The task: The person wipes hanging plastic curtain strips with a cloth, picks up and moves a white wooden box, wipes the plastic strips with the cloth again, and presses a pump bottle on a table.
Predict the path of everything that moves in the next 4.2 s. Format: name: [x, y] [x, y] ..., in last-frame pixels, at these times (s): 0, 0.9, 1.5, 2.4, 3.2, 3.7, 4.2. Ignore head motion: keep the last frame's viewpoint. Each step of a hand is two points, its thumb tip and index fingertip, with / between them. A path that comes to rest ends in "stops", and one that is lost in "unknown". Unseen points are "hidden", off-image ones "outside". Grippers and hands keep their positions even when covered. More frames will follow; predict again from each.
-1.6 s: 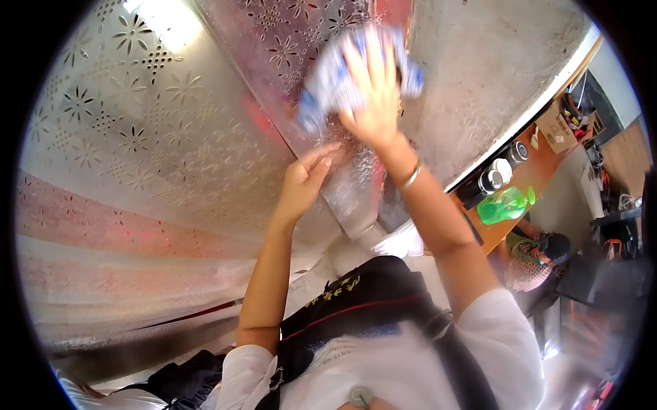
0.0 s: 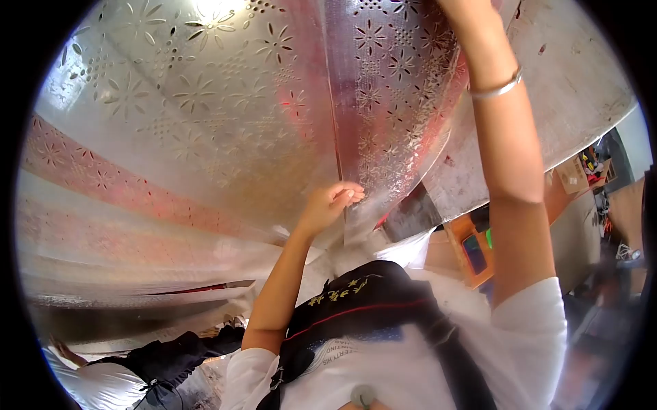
blue and white cloth: hidden [466, 12] [411, 186] [464, 26] [397, 226] [408, 238] [380, 210]
clear flower-patterned plastic curtain strip: [390, 92] [383, 94] [385, 66] [336, 87] [356, 87] [353, 105] [351, 98]
left hand: [350, 189]/[359, 187] [362, 195]/[368, 192] [375, 158]/[382, 147] [300, 154]/[306, 151] [325, 160]/[333, 157] [314, 154]/[322, 151] [316, 155]/[323, 156]

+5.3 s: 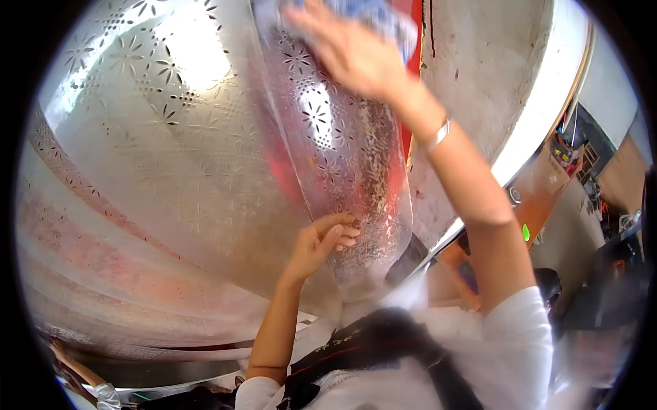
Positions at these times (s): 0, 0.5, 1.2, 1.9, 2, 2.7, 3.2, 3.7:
blue and white cloth: [359, 23] [338, 179] hidden hidden hidden hidden hidden hidden
clear flower-patterned plastic curtain strip: [344, 149] [346, 93] [357, 43] outside outside outside outside outside
left hand: [338, 224]/[348, 215] [324, 220]/[334, 215] [328, 234]/[339, 227] [314, 217]/[323, 212] [322, 216]/[331, 212] [333, 212]/[344, 208] [340, 211]/[350, 210] [334, 202]/[346, 205]
right hand: [317, 40]/[293, 14] [338, 214]/[311, 193] unknown

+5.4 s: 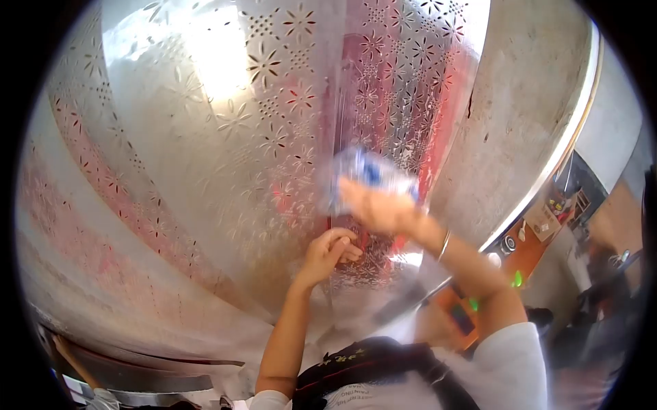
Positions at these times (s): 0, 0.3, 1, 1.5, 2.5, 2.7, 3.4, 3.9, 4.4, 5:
blue and white cloth: [372, 179] [396, 96] [370, 196] [439, 132] [432, 116] [435, 163] [402, 222] [387, 247] [407, 238] [405, 302]
clear flower-patterned plastic curtain strip: [395, 113] [391, 166] [380, 155] [377, 192] [392, 190] [407, 206] [390, 195] [380, 188] [387, 167] [374, 187]
left hand: [346, 237]/[352, 238] [354, 239]/[359, 241] [351, 240]/[356, 240] [358, 246]/[361, 242] [376, 267]/[383, 263] [387, 276]/[394, 273] unknown
right hand: [356, 216]/[338, 202] [378, 125]/[359, 105] [358, 221]/[344, 199] [402, 125]/[405, 96] [415, 130]/[424, 101] [419, 182]/[430, 154] unknown

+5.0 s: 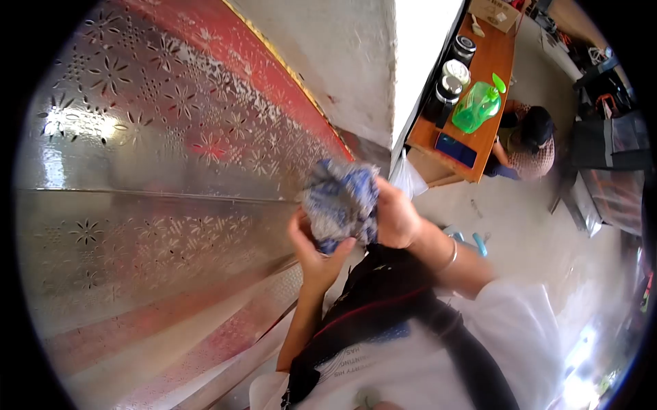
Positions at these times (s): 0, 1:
blue and white cloth: [340, 203] [453, 169]
left hand: [345, 232]/[303, 205] [446, 156]/[450, 151]
right hand: [361, 172]/[330, 180] [496, 86]/[502, 78]

